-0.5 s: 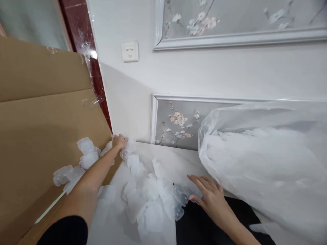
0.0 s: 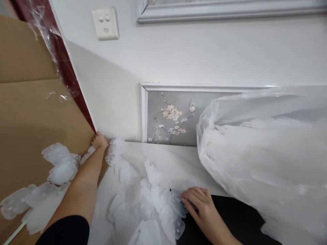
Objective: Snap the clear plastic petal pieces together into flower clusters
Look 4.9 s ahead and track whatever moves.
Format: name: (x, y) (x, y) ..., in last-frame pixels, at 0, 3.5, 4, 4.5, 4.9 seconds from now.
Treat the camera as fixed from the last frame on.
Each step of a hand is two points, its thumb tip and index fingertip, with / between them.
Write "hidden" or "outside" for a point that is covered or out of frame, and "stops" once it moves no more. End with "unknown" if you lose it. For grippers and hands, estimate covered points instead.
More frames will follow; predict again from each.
clear plastic petal piece: hidden hidden (193, 203) outside outside
right hand: (184, 198)/(181, 202) (195, 202)/(188, 192) (225, 214)/(215, 206) (240, 239)/(223, 217) outside/(232, 221)

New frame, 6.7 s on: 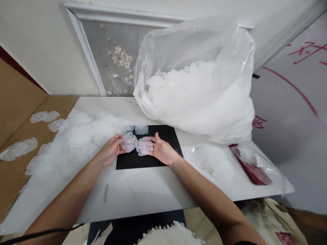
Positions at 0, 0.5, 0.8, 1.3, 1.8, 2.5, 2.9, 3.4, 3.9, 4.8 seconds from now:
clear plastic petal piece: (145, 146) (151, 139) (150, 136) (147, 134) (132, 143) (149, 147) (153, 147) (149, 153) stops
clear plastic petal piece: (128, 142) (129, 145) (130, 146) (130, 147) (130, 150) (147, 147) (151, 147) (149, 153) stops
clear plastic petal piece: (142, 129) (142, 129) (142, 129) (142, 129) (142, 129) (142, 129) (142, 129) (142, 129) (133, 133) (137, 141)
clear plastic petal piece: (126, 129) (126, 129) (126, 129) (126, 129) (126, 129) (129, 136) (130, 140) (125, 144) (117, 145) (121, 147)
left hand: (127, 139)/(123, 140) (120, 131)/(129, 137) (119, 132)/(130, 137) (121, 133)/(132, 138) (123, 134)/(132, 141) (143, 134)/(140, 133) (130, 134)/(127, 137) (123, 141)/(123, 139) (112, 141)/(116, 136) (112, 133)/(125, 133)
right hand: (155, 131)/(144, 138) (153, 138)/(152, 131) (153, 139)/(145, 133) (146, 145)/(141, 131) (135, 158)/(130, 144) (151, 137)/(152, 141) (150, 137)/(155, 143) (143, 136)/(140, 130) (140, 132)/(140, 132) (144, 149)/(138, 137)

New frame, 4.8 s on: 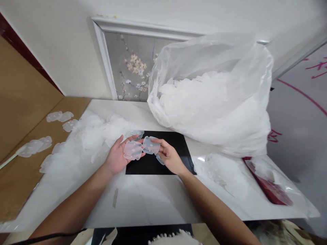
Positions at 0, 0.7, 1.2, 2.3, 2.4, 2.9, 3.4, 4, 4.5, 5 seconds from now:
clear plastic petal piece: (151, 145) (156, 145) (155, 146) (169, 143) (169, 143) (169, 143) (169, 143) hidden hidden hidden
clear plastic petal piece: (133, 150) (135, 145) (142, 154) hidden hidden hidden hidden hidden hidden hidden
clear plastic petal piece: (135, 135) (135, 135) (135, 135) (138, 138) (143, 147) (144, 148) (144, 152) (151, 147) stops
clear plastic petal piece: hidden hidden hidden (130, 140) (131, 142) (130, 140) (129, 144) (132, 145) (132, 145) (134, 150)
left hand: (125, 135)/(138, 136) (137, 143)/(137, 145) (131, 138)/(146, 148) (135, 147)/(131, 151) (135, 148)/(132, 146) (126, 136)/(125, 141) (119, 129)/(128, 134) (120, 131)/(133, 133) (123, 148)/(133, 133) (132, 158)/(138, 140)
right hand: (156, 154)/(150, 141) (165, 135)/(157, 139) (165, 135)/(157, 140) (144, 141)/(143, 144) (147, 149)/(146, 151) (150, 147)/(150, 147) (147, 148)/(147, 146) (158, 136)/(153, 137) (158, 153)/(155, 140) (158, 153)/(154, 143)

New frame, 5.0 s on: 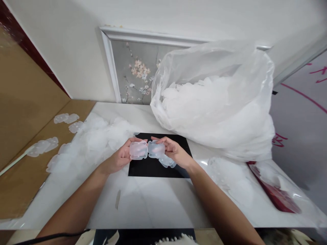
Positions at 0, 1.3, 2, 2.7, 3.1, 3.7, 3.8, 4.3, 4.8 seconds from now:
clear plastic petal piece: (156, 149) (166, 152) (173, 148) (173, 148) (173, 148) hidden hidden hidden hidden
clear plastic petal piece: (138, 150) (166, 153) (173, 148) (173, 148) (173, 148) hidden hidden hidden hidden
clear plastic petal piece: hidden hidden (132, 150) (154, 149) (154, 149) (159, 143) (167, 140) (175, 149) (175, 149)
clear plastic petal piece: hidden hidden hidden hidden hidden (136, 148) (138, 149) (143, 151) (148, 153)
left hand: (136, 159)/(142, 141) (130, 145)/(134, 140) (119, 148)/(124, 141) (118, 144)/(125, 141) (118, 143)/(123, 140) (132, 141)/(134, 138) (135, 143)/(136, 140) (139, 145)/(140, 140) (134, 147)/(138, 141)
right hand: (161, 155)/(158, 144) (166, 149)/(165, 145) (136, 151)/(140, 154) (161, 138)/(156, 143) (163, 136)/(157, 143) (163, 141)/(158, 140) (168, 143)/(161, 143) (153, 157)/(146, 139) (151, 151)/(152, 152)

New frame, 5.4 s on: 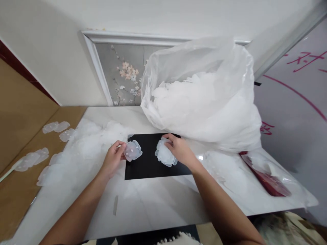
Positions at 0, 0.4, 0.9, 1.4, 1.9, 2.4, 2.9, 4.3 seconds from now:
clear plastic petal piece: (133, 150) (137, 151) (143, 154) (145, 153) (145, 154) (147, 152) (150, 143) (148, 151)
clear plastic petal piece: hidden hidden hidden (107, 149) (127, 151) (132, 154) (134, 157) (148, 151)
clear plastic petal piece: hidden hidden hidden hidden (130, 167) (130, 167) (130, 167) (129, 155)
left hand: (128, 143)/(126, 148) (132, 145)/(131, 149) (116, 163)/(118, 156) (113, 150)/(114, 147) (132, 148)/(127, 149) (133, 150)/(130, 151) (133, 151)/(135, 144) (129, 153)/(127, 137)
right hand: (165, 144)/(161, 139) (155, 152)/(144, 140) (148, 146)/(141, 147) (155, 137)/(144, 145) (155, 139)/(145, 144) (152, 143)/(148, 140) (150, 154)/(145, 136) (155, 140)/(150, 144)

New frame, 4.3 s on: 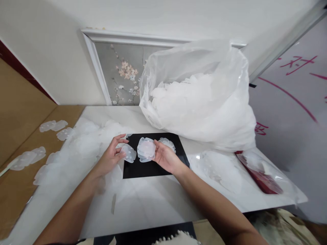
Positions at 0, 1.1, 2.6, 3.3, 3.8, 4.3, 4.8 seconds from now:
clear plastic petal piece: (146, 150) (157, 152) (166, 148) (166, 148) (166, 148) hidden hidden
clear plastic petal piece: (146, 150) (157, 152) (166, 148) (166, 148) (166, 148) hidden hidden
clear plastic petal piece: (128, 153) (135, 157) (146, 149) (146, 140) (137, 151) (151, 148) (157, 148)
clear plastic petal piece: hidden hidden (129, 154) (134, 154) (135, 153) (147, 149) (151, 148)
left hand: (128, 152)/(126, 136) (131, 152)/(132, 138) (129, 148)/(125, 151) (122, 139)/(134, 143) (125, 142)/(137, 144) (128, 133)/(130, 127) (136, 137)/(137, 129)
right hand: (153, 139)/(148, 143) (157, 150)/(147, 137) (153, 139)/(149, 144) (148, 151)/(140, 140) (138, 159)/(132, 152) (155, 136)/(148, 141) (155, 136)/(150, 141)

